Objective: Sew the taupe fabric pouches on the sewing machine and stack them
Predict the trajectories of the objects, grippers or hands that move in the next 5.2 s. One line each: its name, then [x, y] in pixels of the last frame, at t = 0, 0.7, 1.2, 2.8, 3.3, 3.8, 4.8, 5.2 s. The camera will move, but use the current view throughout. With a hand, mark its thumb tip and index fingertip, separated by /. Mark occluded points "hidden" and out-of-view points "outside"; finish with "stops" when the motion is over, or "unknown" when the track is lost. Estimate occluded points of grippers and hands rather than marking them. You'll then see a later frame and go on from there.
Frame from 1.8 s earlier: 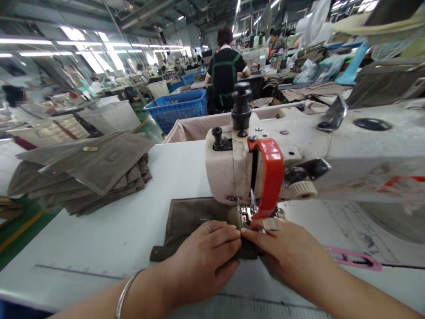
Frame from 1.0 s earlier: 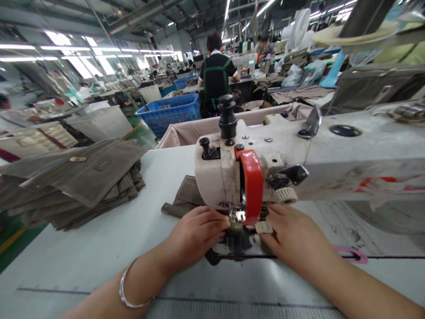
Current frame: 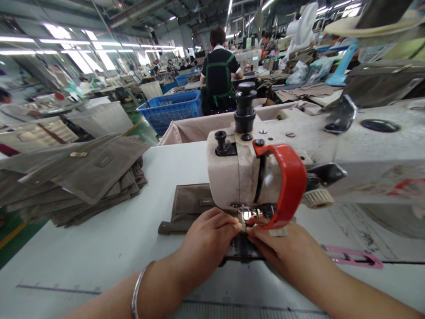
taupe fabric pouch: [86, 166] [86, 166] [86, 166] [86, 166] [93, 168] [125, 260] outside hidden
left hand: [238, 230]/[245, 231] [236, 218]/[243, 220] [236, 218]/[242, 220] outside [76, 166]/[69, 157] [100, 269]/[113, 262] outside unknown
right hand: [257, 236]/[248, 237] [255, 227]/[250, 229] [254, 225]/[248, 226] unknown

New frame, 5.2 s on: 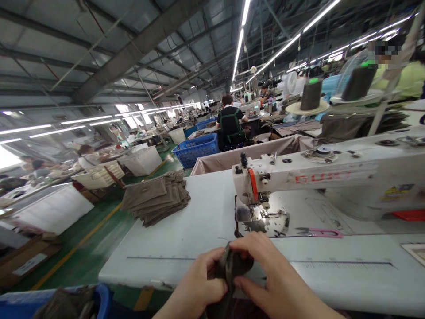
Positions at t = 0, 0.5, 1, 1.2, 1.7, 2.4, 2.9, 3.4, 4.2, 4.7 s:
taupe fabric pouch: [229, 282] [242, 287] [242, 294] [242, 294] [232, 296] [232, 227] stops
left hand: [229, 293]/[244, 265] [232, 274]/[232, 257] [228, 266]/[227, 263] [231, 267]/[228, 267] [227, 257]/[225, 257] [246, 208]/[247, 207] [250, 222]/[256, 216] [251, 223]/[258, 217] stops
right hand: [248, 278]/[236, 259] [251, 269]/[254, 272] [254, 275]/[261, 284] [257, 276]/[264, 286] [259, 290]/[244, 276] [260, 230]/[252, 227] [261, 234]/[254, 232] [259, 228]/[253, 230] [260, 228]/[253, 231] [262, 231]/[253, 232]

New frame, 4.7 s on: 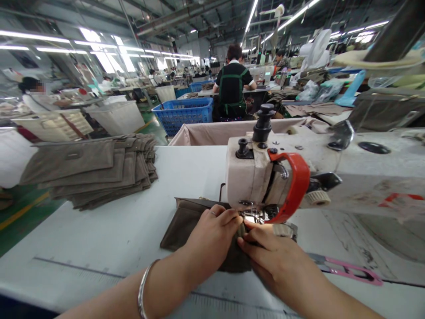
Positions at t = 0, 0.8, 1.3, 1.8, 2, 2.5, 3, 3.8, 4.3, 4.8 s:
taupe fabric pouch: [205, 234] [206, 230] [208, 227] [209, 227] [209, 227] [208, 229] [209, 229] [208, 228] [209, 219] [210, 218]
left hand: [238, 232]/[246, 226] [237, 275]/[249, 245] [232, 254]/[249, 246] [225, 237]/[238, 250] [222, 237]/[240, 242] [241, 260]/[245, 249] [234, 246]/[243, 248] [247, 263]/[258, 258] [246, 255]/[252, 254] [242, 257]/[249, 255]
right hand: [252, 249]/[238, 245] [287, 251]/[267, 240] [266, 267]/[254, 272] [255, 261]/[249, 253] [252, 257]/[248, 258] [254, 256]/[250, 255] [254, 263]/[252, 271] [251, 277]/[251, 285] [255, 270]/[247, 275] [260, 258]/[249, 259]

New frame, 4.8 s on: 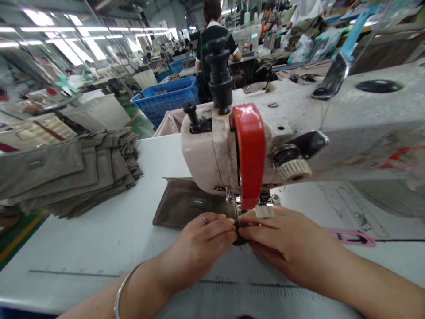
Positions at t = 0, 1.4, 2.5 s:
taupe fabric pouch: [197, 207] [195, 182] [198, 259]
left hand: [232, 241]/[241, 238] [222, 202]/[232, 203] [187, 225]/[178, 222]
right hand: [251, 239]/[240, 241] [248, 232]/[235, 223] [245, 235]/[232, 231]

